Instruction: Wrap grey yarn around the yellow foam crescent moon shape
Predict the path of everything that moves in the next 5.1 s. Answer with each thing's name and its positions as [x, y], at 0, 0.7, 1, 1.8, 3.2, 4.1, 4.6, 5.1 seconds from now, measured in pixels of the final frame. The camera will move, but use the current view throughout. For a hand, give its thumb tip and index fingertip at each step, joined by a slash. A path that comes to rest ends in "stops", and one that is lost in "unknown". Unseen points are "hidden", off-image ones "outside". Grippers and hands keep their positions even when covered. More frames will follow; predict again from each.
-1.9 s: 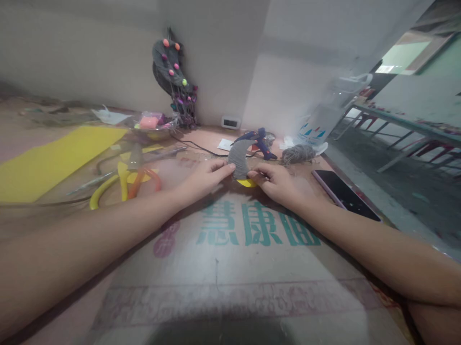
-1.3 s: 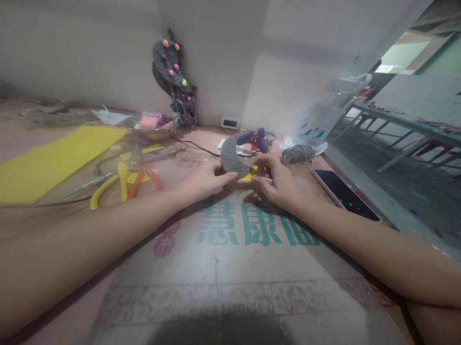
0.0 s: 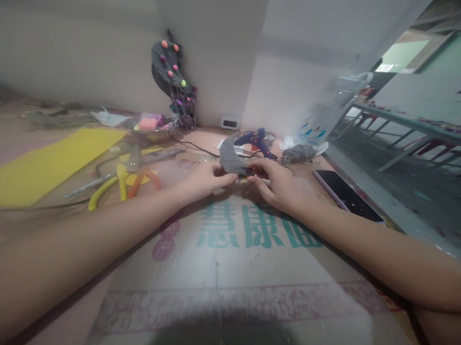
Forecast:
right hand: [250, 178]/[247, 168] [253, 179]/[244, 169] [253, 178]/[248, 174] [253, 179]/[250, 177] [253, 180]/[251, 178] [253, 180]/[251, 183] stops

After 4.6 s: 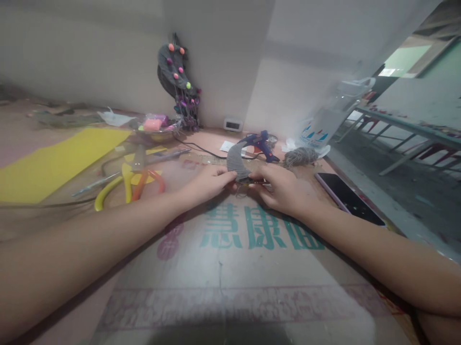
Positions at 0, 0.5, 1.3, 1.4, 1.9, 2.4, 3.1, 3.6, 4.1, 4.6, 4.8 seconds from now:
small dark thread snips: [261, 182] [259, 182] [271, 172] [272, 172] [275, 169] [272, 172] [268, 176] stops
left hand: [239, 174]/[235, 190] [239, 174]/[235, 191] [243, 177]/[238, 185] [240, 177]/[235, 187] [234, 161]/[229, 177] [241, 174]/[235, 183] [240, 173]/[237, 181] [237, 174]/[242, 178] [233, 177]/[242, 179] [240, 175]/[241, 180] [240, 174]/[241, 176]
right hand: [252, 185]/[253, 183] [254, 181]/[252, 183] [259, 170]/[258, 177] [259, 169]/[259, 176] [262, 167]/[264, 175] [260, 169]/[262, 176] [257, 175]/[251, 174] stops

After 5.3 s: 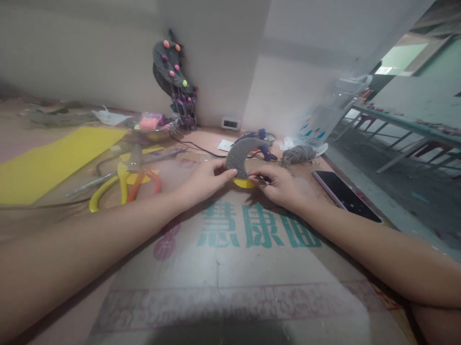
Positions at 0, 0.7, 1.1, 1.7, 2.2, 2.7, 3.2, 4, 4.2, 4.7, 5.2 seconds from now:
small dark thread snips: [262, 178] [260, 182] [261, 182] [259, 180] [257, 181] [255, 172] [249, 175] [249, 177] [248, 177] [248, 177] [252, 174]
left hand: [237, 172]/[240, 174] [242, 178]/[242, 168] [243, 179]/[241, 179] [241, 177]/[238, 180] [242, 178]/[237, 184] [239, 173]/[237, 176] stops
right hand: [254, 178]/[246, 178] [248, 181]/[242, 183] [248, 179]/[242, 183] [247, 181]/[241, 182] [245, 183]/[242, 185] [250, 176]/[249, 173] stops

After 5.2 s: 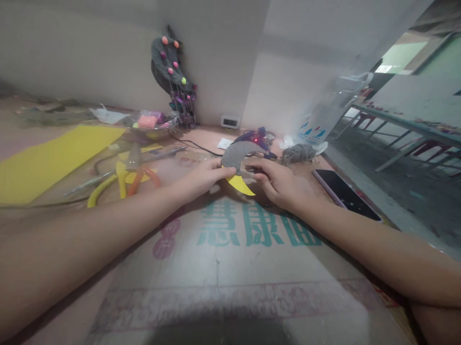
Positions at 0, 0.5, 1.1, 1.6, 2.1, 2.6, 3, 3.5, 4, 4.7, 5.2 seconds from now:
small dark thread snips: [251, 172] [258, 178] [259, 178] [259, 180] [259, 179] [258, 180] [258, 177] [253, 172] stops
left hand: [240, 171]/[238, 174] [243, 180]/[241, 182] [242, 177]/[241, 179] [243, 180]/[240, 180] [244, 181]/[240, 182] [243, 179]/[240, 182] [243, 176]/[241, 178] stops
right hand: [252, 175]/[245, 168] [245, 181]/[248, 187] [246, 179]/[247, 186] [247, 182]/[246, 185] [248, 183]/[246, 187] [246, 183]/[246, 186] [247, 179]/[243, 182] [252, 177]/[242, 170] [249, 181]/[243, 173] stops

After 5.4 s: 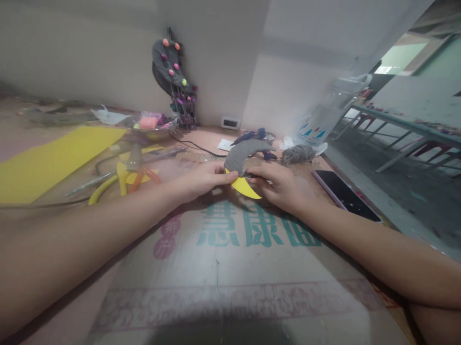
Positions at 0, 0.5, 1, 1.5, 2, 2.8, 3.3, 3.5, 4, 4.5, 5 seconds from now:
yellow foam crescent wrapped in grey yarn: [235, 163] [234, 160] [234, 160] [234, 161] [234, 160] [240, 163] [247, 162] [254, 163] [245, 160] [239, 165] [242, 161]
small dark thread snips: [251, 176] [253, 175] [253, 176] [254, 174] [255, 172] [258, 180] [260, 183] [260, 183] [262, 178] [260, 176] [262, 171]
left hand: [243, 174]/[235, 182] [243, 172]/[238, 180] [242, 173]/[238, 181] [243, 173]/[239, 180] [242, 172]/[239, 179] [245, 181]/[241, 184] [243, 178]/[246, 175] [243, 178]/[252, 179] [246, 181]/[248, 174] [245, 182]/[235, 190] [240, 178]/[233, 188]
right hand: [250, 179]/[243, 176] [251, 179]/[243, 172] [250, 180]/[243, 175] [251, 179]/[243, 172] [253, 176]/[246, 171] [246, 182]/[251, 188] [246, 184]/[248, 185] [246, 183]/[244, 188] [246, 182]/[243, 172] [248, 175]/[254, 184] [250, 173]/[252, 181]

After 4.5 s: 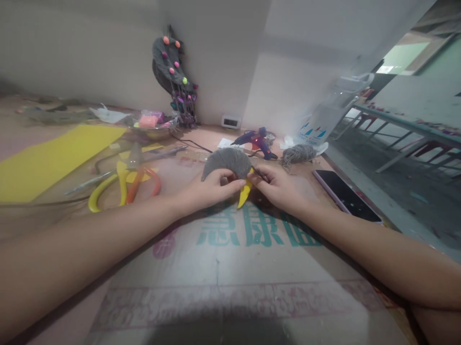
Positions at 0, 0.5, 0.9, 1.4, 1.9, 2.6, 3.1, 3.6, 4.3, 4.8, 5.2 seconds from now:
left hand: [245, 182]/[236, 190] [241, 177]/[233, 187] [241, 178]/[236, 185] [242, 175]/[234, 186] [243, 175]/[233, 184] [242, 179]/[235, 186] [243, 169]/[228, 186] unknown

